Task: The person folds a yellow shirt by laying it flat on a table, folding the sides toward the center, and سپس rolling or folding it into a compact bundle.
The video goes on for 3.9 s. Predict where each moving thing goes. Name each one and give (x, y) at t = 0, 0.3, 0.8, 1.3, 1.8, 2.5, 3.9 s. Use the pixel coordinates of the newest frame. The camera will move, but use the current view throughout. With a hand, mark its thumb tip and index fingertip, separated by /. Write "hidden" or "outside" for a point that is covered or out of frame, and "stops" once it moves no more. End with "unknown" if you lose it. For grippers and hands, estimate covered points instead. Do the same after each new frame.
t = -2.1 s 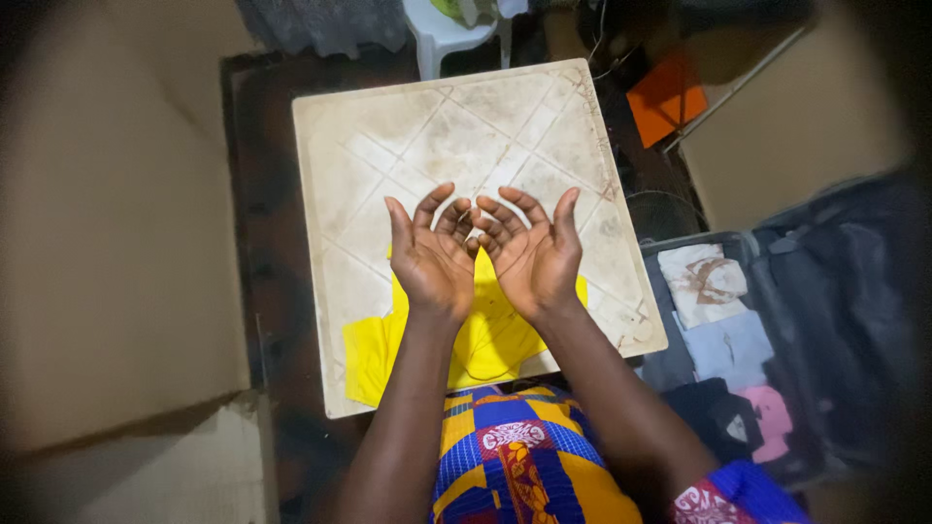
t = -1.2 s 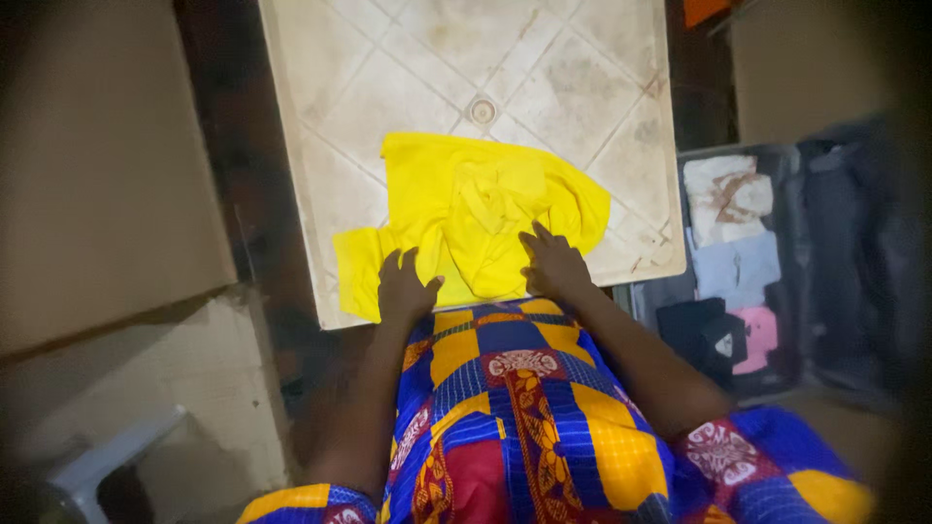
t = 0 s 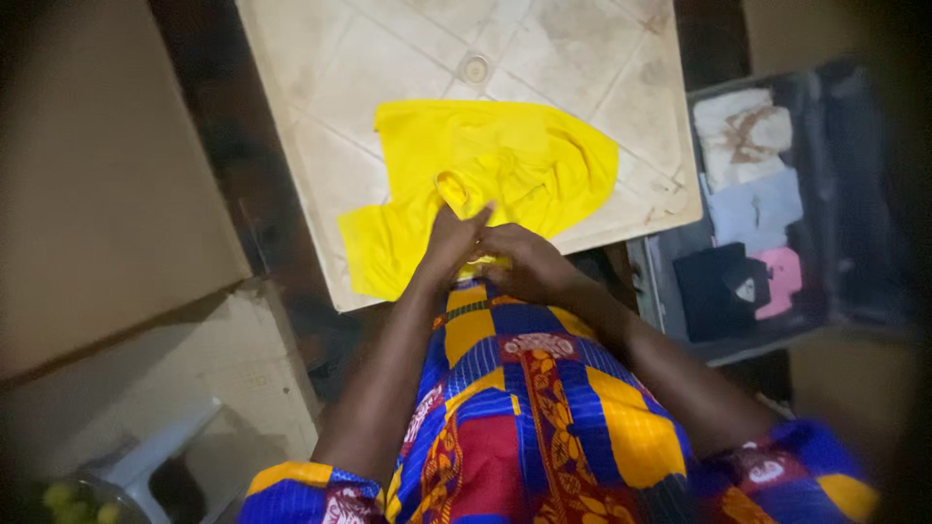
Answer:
yellow polo shirt: (473, 182) (478, 199) (508, 22) (494, 157) (424, 170) (418, 163) (463, 178)
left hand: (490, 206)/(478, 203) (452, 166)/(461, 164) outside (529, 212)/(535, 226) (440, 198)/(439, 188) (413, 179)/(412, 168) (466, 223)/(452, 210)
right hand: (481, 274)/(470, 250) (607, 419)/(575, 381) (663, 327)/(646, 266) (528, 198)/(520, 174) (516, 181)/(516, 158) (526, 168)/(529, 149) (547, 215)/(550, 189)

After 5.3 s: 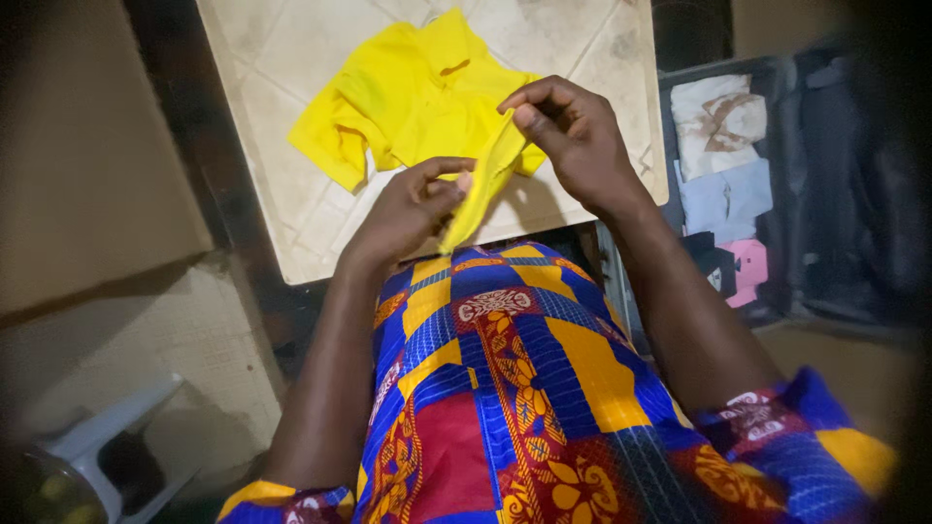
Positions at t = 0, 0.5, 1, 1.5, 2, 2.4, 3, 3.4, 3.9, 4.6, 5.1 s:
left hand: (467, 188)/(476, 172) (482, 169)/(488, 156) (483, 161)/(474, 146) (472, 158)/(466, 156) (424, 170)/(414, 150) (416, 178)/(455, 165) (468, 203)/(440, 177) (488, 201)/(469, 171) (451, 174)/(432, 169) (439, 140)/(430, 137) (446, 126)/(443, 134)
right hand: (519, 114)/(508, 111) (503, 109)/(497, 106) (492, 114)/(485, 107) (480, 183)/(488, 154) (546, 140)/(553, 126) (534, 160)/(509, 155) (507, 183)/(532, 187) (501, 186)/(525, 180) (519, 170)/(544, 155) (518, 139)/(511, 112) (484, 174)/(499, 154)

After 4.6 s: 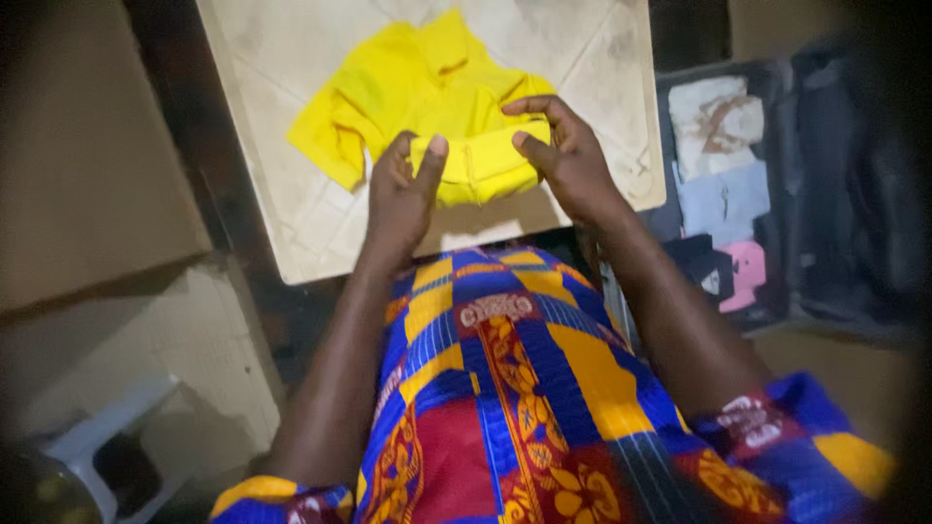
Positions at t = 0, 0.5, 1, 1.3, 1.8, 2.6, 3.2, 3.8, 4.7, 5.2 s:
yellow polo shirt: (434, 111) (437, 106) (439, 111) (440, 108) (437, 109) (437, 108) (439, 115) (417, 154) (448, 172) (463, 168)
left hand: (440, 142)/(431, 139) (447, 128)/(444, 136) (435, 130)/(439, 135) (468, 146)/(461, 137) (461, 150)/(465, 138) (466, 149)/(452, 116) (461, 171)/(451, 153) (314, 109)/(288, 101) (376, 132)/(381, 122) (408, 137)/(406, 131)
right hand: (518, 141)/(511, 115) (485, 176)/(499, 156) (489, 177)/(494, 178) (488, 159)/(500, 157) (493, 160)/(502, 158) (501, 161)/(506, 153) (481, 196)/(491, 171) (513, 177)/(516, 159) (493, 165)/(492, 162) (519, 131)/(519, 140)

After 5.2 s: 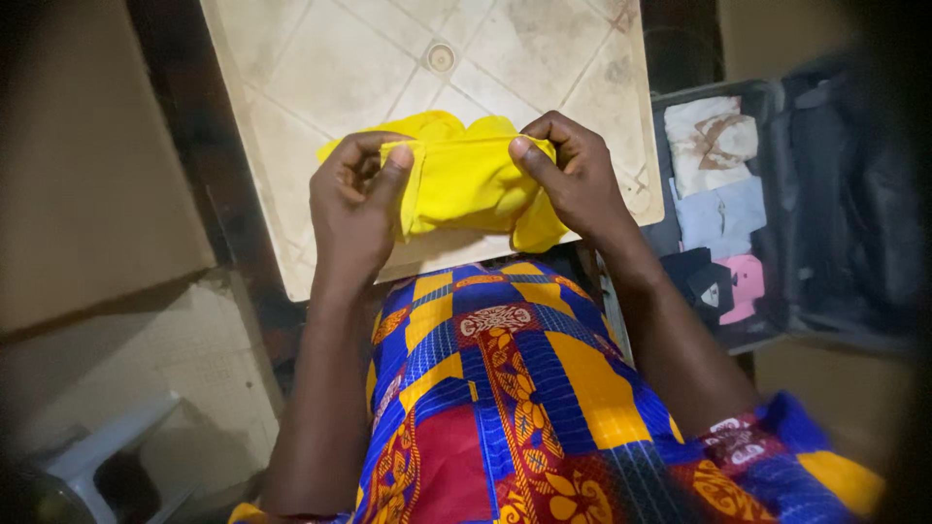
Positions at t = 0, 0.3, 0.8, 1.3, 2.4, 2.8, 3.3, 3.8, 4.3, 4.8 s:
yellow polo shirt: (460, 180) (460, 180) (445, 177) (441, 170) (447, 171) (437, 165) (431, 170) (428, 168) (436, 180) (440, 177)
left hand: (407, 150)/(405, 144) (403, 148)/(404, 137) (384, 128)/(388, 124) (475, 165)/(450, 158) (389, 148)/(379, 158) (390, 137)/(392, 147) (447, 191)/(430, 182) (382, 177)/(370, 183) (390, 143)/(402, 150) (423, 154)/(409, 155)
right hand: (516, 145)/(515, 154) (506, 144)/(508, 150) (488, 177)/(480, 172) (497, 184)/(495, 160) (559, 118)/(552, 129) (501, 162)/(511, 164) (491, 213)/(488, 181) (517, 172)/(510, 166) (511, 163)/(501, 156) (516, 182)/(506, 167)

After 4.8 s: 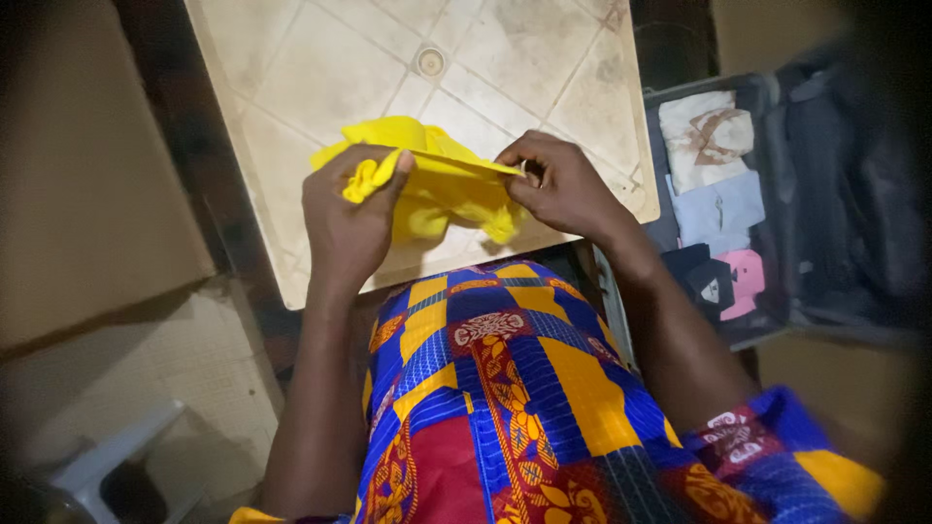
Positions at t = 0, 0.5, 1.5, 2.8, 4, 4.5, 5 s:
yellow polo shirt: (431, 180) (406, 174) (414, 179) (416, 176) (422, 178) (378, 196) (361, 199)
left hand: (411, 159)/(398, 160) (281, 127)/(293, 137) (349, 146)/(364, 153) (430, 172)/(424, 161) (416, 172)/(407, 165) (442, 173)/(436, 175) (429, 160)/(427, 163)
right hand: (508, 182)/(498, 168) (540, 140)/(534, 130) (518, 156)/(508, 145) (496, 169)/(489, 140) (493, 155)/(498, 145) (444, 193)/(461, 142) (445, 190)/(459, 158)

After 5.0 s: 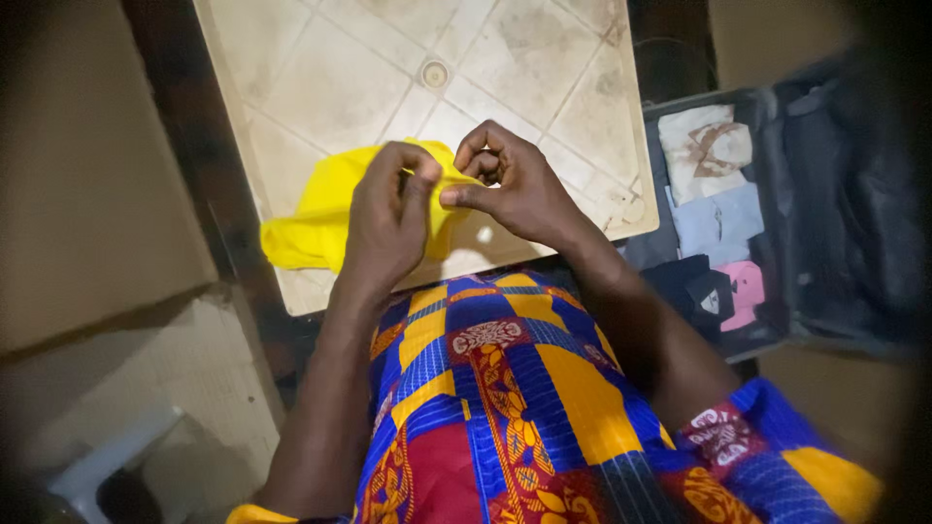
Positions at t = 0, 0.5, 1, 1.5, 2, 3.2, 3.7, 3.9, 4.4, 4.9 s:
yellow polo shirt: (361, 204) (399, 173) (434, 173) (430, 188) (431, 181) (420, 179) (420, 176) (416, 171) (426, 177) (425, 179)
left hand: (428, 166)/(426, 169) (289, 82)/(305, 90) (346, 106)/(359, 118) (380, 151)/(386, 158) (412, 161)/(413, 166) (438, 165)/(431, 156) (432, 173)/(453, 168) (445, 180)/(461, 173) (428, 167)/(445, 159) (410, 175)/(424, 169)
right hand: (444, 196)/(457, 165) (485, 153)/(490, 148) (537, 168)/(544, 149) (470, 216)/(477, 169) (465, 186)/(469, 174) (481, 175)/(484, 156) (471, 176)/(475, 156) (467, 172)/(469, 150) (490, 163)/(489, 157) (482, 175)/(476, 142)

